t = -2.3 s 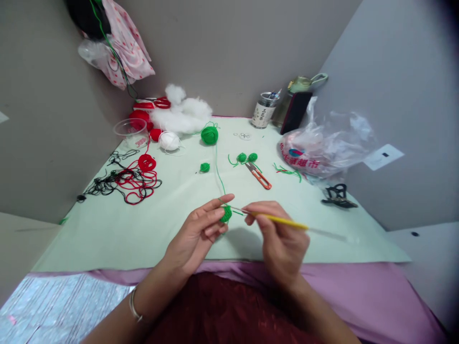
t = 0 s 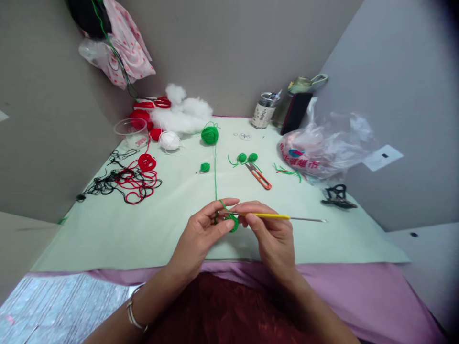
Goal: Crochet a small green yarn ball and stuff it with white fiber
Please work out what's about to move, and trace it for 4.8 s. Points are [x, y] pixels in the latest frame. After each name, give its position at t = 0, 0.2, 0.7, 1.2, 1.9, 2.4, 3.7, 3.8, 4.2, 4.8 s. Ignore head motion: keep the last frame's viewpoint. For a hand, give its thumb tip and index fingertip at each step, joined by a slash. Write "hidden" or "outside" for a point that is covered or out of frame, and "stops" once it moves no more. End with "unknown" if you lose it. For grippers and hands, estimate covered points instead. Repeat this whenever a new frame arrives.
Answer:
yellow-handled crochet hook: [271, 216] [273, 205] [262, 248] [276, 217] [275, 207] [276, 203] [288, 219] [289, 233] [284, 244] [272, 244]
small green crochet piece with working yarn: [233, 224] [231, 221] [226, 218] [230, 220] [234, 219] [232, 222] [230, 219] [229, 218] [228, 216] [226, 214]
left hand: [238, 220]/[238, 202] [232, 217]/[235, 203] [234, 217]/[228, 196] [237, 219]/[235, 199] [233, 216]/[235, 200] [232, 218]/[234, 204] [233, 217]/[230, 200] [234, 218]/[230, 202] [232, 218]/[231, 205] [231, 218]/[229, 212]
right hand: [247, 212]/[237, 214] [257, 205]/[245, 209] [241, 228]/[227, 221] [247, 212]/[237, 212] [253, 206]/[244, 207] [263, 201]/[250, 209] [263, 217]/[248, 216] [260, 226]/[245, 223] [250, 230]/[238, 225] [244, 229]/[231, 223]

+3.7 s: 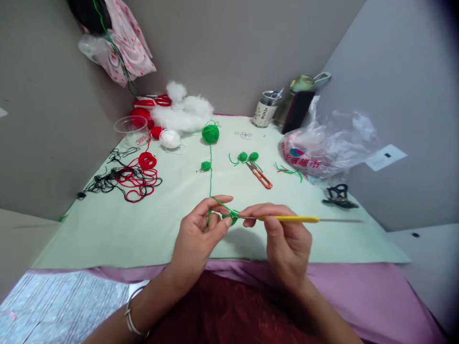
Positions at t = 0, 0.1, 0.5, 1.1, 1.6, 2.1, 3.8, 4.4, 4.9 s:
yellow-handled crochet hook: [290, 219] [291, 233] [286, 244] [274, 243] [285, 241] [279, 213] [241, 154] [240, 151] [248, 142]
small green crochet piece with working yarn: [231, 218] [230, 217] [229, 215] [227, 213] [228, 217] [233, 221] [227, 172] [223, 174] [231, 158]
left hand: [234, 216]/[231, 200] [235, 217]/[231, 201] [233, 217]/[232, 204] [232, 217]/[230, 211] [233, 212]/[232, 192] [239, 217]/[230, 189] [225, 173]/[228, 154] [223, 182]/[216, 162] [219, 176]/[224, 163]
right hand: [264, 216]/[250, 215] [261, 225]/[247, 222] [252, 230]/[239, 224] [245, 228]/[232, 222] [253, 227]/[242, 219] [257, 211]/[245, 211] [236, 151]/[231, 163] [227, 157]/[220, 161] [233, 154]/[227, 162]

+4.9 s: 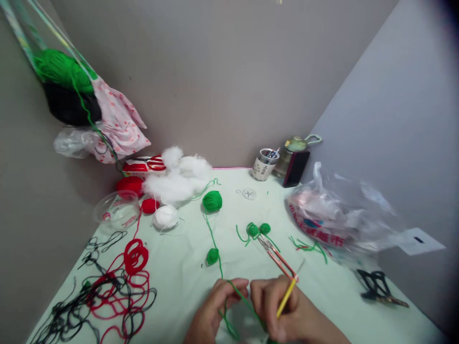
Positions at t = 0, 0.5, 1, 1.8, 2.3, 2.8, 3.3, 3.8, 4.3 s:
yellow-handled crochet hook: [287, 296] outside hidden hidden hidden outside outside outside outside
small green crochet piece with working yarn: [271, 341] outside hidden outside outside outside outside outside outside

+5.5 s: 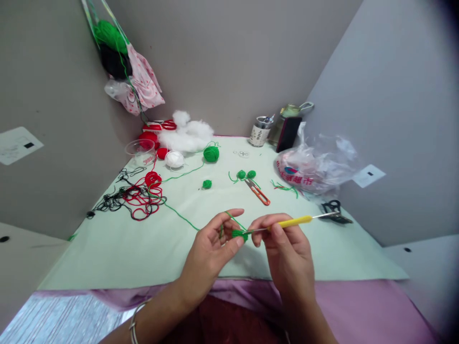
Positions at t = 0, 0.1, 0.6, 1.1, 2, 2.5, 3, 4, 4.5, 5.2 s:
yellow-handled crochet hook: [293, 222] [296, 223] [297, 257] [294, 254] [285, 253] [283, 236] [295, 227] [291, 235] [298, 236] [285, 269]
left hand: [247, 236]/[243, 213] [246, 236]/[243, 214] [237, 236]/[243, 226] [242, 234]/[237, 217] [247, 231]/[241, 208] [249, 234]/[247, 217] [242, 233]/[243, 215] [246, 233]/[243, 209] [243, 229]/[242, 211] [241, 237]/[237, 215]
right hand: [273, 222]/[264, 227] [272, 223]/[263, 228] [260, 244]/[250, 246] [261, 240]/[250, 242] [250, 238]/[240, 233] [256, 230]/[248, 230] [271, 226]/[260, 230] [264, 229]/[255, 233] [267, 229]/[258, 231] [251, 246]/[239, 241]

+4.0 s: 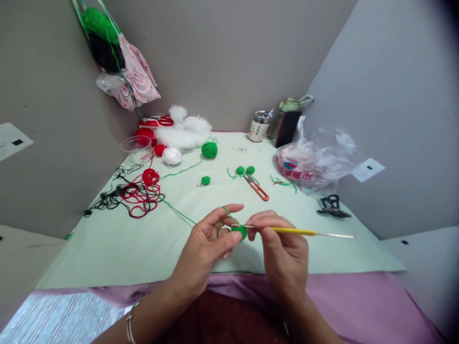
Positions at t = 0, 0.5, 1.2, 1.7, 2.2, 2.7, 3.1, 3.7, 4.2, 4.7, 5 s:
yellow-handled crochet hook: [291, 230] [298, 231] [285, 264] [282, 242] [280, 231] [291, 235] [299, 236] [295, 232] [286, 221] [276, 256] [293, 258]
small green crochet piece with working yarn: [239, 232] [235, 229] [231, 231] [237, 231] [237, 231] [233, 232] [233, 228] [232, 227] [235, 232] [235, 231] [229, 225]
left hand: [245, 228]/[242, 205] [242, 224]/[241, 207] [241, 233]/[236, 211] [246, 231]/[243, 209] [242, 226]/[241, 207] [240, 233]/[239, 214] [239, 225]/[239, 206] [239, 223]/[240, 207] [238, 229]/[239, 213] [247, 234]/[235, 208] [235, 223]/[231, 206]
right hand: [264, 225]/[254, 228] [267, 225]/[258, 226] [250, 242]/[238, 237] [251, 229]/[242, 229] [256, 225]/[247, 226] [261, 231]/[248, 232] [265, 228]/[254, 227] [263, 224]/[255, 224] [264, 220]/[253, 224] [247, 236]/[236, 231] [257, 240]/[248, 234]

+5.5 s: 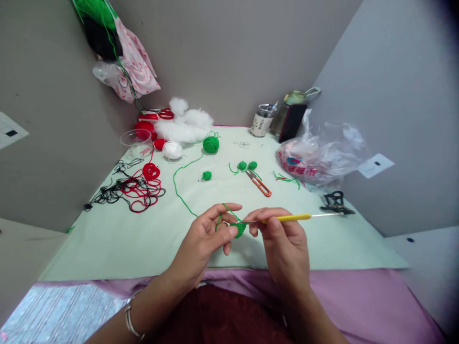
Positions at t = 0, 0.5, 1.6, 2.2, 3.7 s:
yellow-handled crochet hook: [289, 219] [279, 267] [291, 225] [281, 266] [294, 228]
left hand: [243, 226]/[242, 209] [241, 225]/[233, 205] [244, 228]/[246, 209] [242, 227]/[236, 202] [239, 228]/[241, 212]
right hand: [268, 216]/[254, 219] [250, 240]/[236, 234] [261, 220]/[253, 220] [251, 240]/[238, 234] [268, 225]/[254, 226]

